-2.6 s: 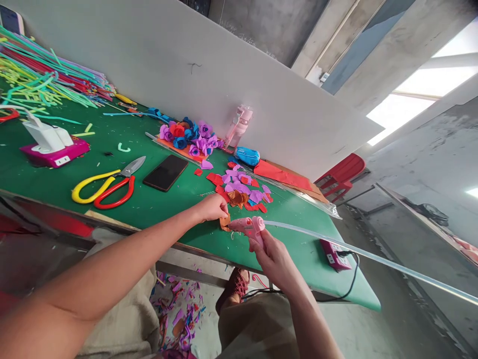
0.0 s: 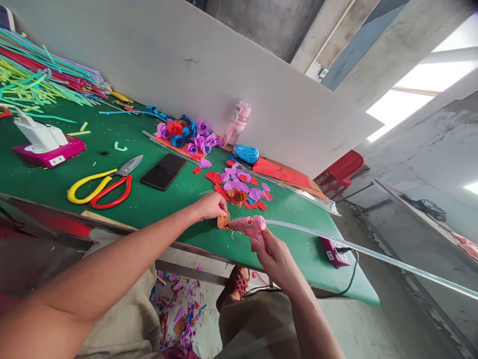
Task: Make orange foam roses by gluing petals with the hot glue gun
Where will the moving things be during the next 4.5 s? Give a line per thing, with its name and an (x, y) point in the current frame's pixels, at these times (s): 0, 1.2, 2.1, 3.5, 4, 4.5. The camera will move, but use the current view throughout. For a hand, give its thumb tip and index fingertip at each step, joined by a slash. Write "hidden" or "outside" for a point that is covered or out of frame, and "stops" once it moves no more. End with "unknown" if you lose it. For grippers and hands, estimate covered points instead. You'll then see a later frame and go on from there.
pink hot glue gun: (251, 226) (285, 225) stops
orange foam rose: (238, 196) (238, 196) (235, 176) (252, 189) stops
orange foam petal: (223, 220) (240, 200) (262, 191) (268, 207) (267, 206) (270, 202)
left hand: (225, 215)/(225, 218) (245, 195)/(236, 193) (241, 187)/(240, 187) (259, 209)/(253, 211) (259, 210)/(253, 212) (255, 205)/(250, 213)
right hand: (254, 239)/(253, 248) (269, 202)/(262, 211) (271, 192)/(261, 202) (274, 197)/(266, 205) (273, 196)/(262, 200) (278, 196)/(265, 194)

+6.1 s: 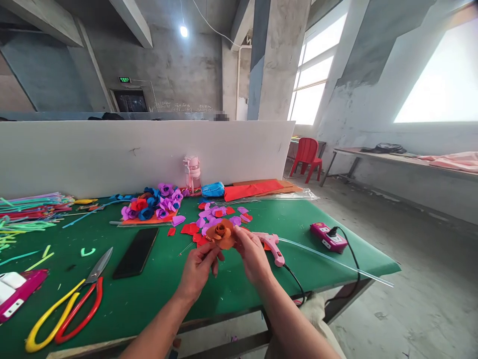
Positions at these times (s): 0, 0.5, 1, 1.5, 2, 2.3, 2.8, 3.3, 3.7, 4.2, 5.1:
pink hot glue gun: (270, 243) (270, 243) (270, 243) (270, 243) (270, 243) (270, 243) (270, 243) (270, 243) (270, 243) (270, 243) (249, 228)
orange foam rose: (221, 233) (217, 230) (218, 231) (220, 229) (214, 235) (214, 231) (211, 234) (211, 232) (210, 231) (202, 229) (185, 226)
orange foam petal: (227, 239) (222, 233) (226, 234) (220, 235) (223, 238) (221, 234) (218, 236) (216, 235) (216, 232) (217, 238) (217, 238)
left hand: (221, 246)/(223, 259) (222, 245)/(225, 252) (222, 246)/(225, 252) (210, 238)/(212, 240) (212, 242)/(215, 235) (211, 243)/(214, 236) (210, 244)/(211, 232) (211, 243)/(212, 233) (215, 244)/(214, 233) (208, 237)/(205, 230) (191, 233)/(190, 229)
right hand: (234, 229)/(227, 234) (224, 246)/(219, 234) (216, 244)/(216, 235) (219, 238)/(218, 234) (212, 244)/(216, 243) (211, 244)/(215, 248) (212, 246)/(214, 250) (213, 244)/(214, 250) (214, 244)/(215, 248) (234, 232)/(233, 232) (251, 239)/(253, 243)

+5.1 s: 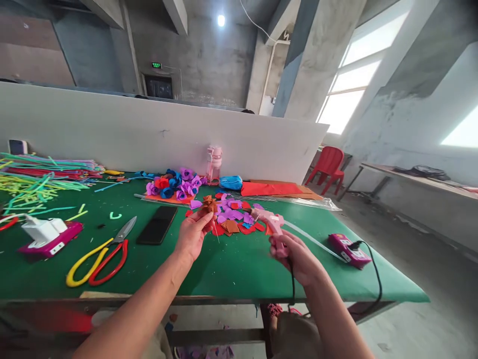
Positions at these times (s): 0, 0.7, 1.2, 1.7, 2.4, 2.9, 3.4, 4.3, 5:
pink hot glue gun: (270, 221) (249, 220) (248, 220) (248, 220) (249, 220) (248, 220) (250, 220) (249, 222) (246, 224)
orange foam rose: (209, 206) (208, 209) (211, 208) (211, 210) (213, 210) (213, 210) (213, 211) stops
left hand: (215, 214)/(213, 211) (214, 215)/(212, 212) (218, 217)/(215, 211) (219, 218)/(216, 211) (219, 218)/(217, 213) (221, 219)/(218, 215) (220, 220)/(218, 216) (223, 223)/(221, 215) (224, 225)/(223, 217)
right hand: (272, 231)/(273, 236) (246, 231)/(246, 234) (244, 232)/(245, 234) (245, 234)/(246, 234) (246, 234)/(247, 234) (247, 235)/(248, 237) (248, 235)/(249, 237) (249, 237)/(247, 240) (246, 241)/(245, 238)

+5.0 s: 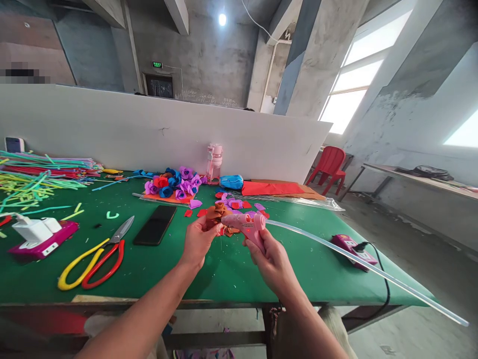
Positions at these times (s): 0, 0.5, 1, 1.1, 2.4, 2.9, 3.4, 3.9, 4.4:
pink hot glue gun: (248, 224) (249, 224) (248, 224) (246, 225) (247, 225) (247, 225) (247, 226) (253, 224) (295, 227)
right hand: (248, 242)/(247, 239) (247, 243)/(246, 239) (248, 242)/(246, 237) (247, 243)/(246, 238) (249, 243)/(249, 244) (248, 244)/(246, 236) (248, 244)/(247, 240) (252, 242)/(252, 242) (295, 236)/(289, 237)

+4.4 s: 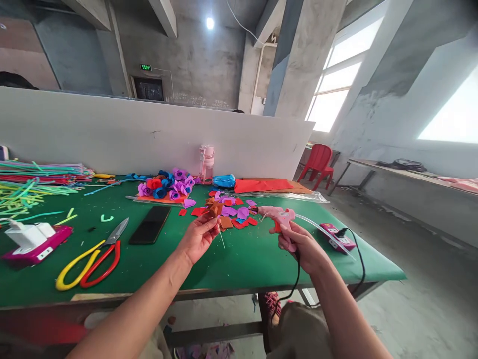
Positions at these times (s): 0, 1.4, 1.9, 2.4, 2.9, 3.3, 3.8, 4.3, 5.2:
pink hot glue gun: (279, 217) (297, 250) stops
orange foam rose: (214, 209) (237, 248) (237, 246) (232, 243) (223, 241) (238, 249) (237, 248) (236, 247) (239, 244)
left hand: (220, 220)/(216, 214) (245, 266)/(238, 247) (244, 265)/(236, 241) (240, 260)/(232, 242) (232, 255)/(223, 238) (245, 270)/(239, 244) (249, 270)/(240, 246) (244, 267)/(236, 245) (241, 261)/(236, 252)
right hand: (279, 225)/(275, 227) (252, 260)/(244, 252) (249, 264)/(244, 251) (243, 266)/(236, 250) (251, 261)/(246, 245) (251, 265)/(250, 261) (251, 261)/(248, 256) (245, 266)/(245, 260) (249, 263)/(249, 258)

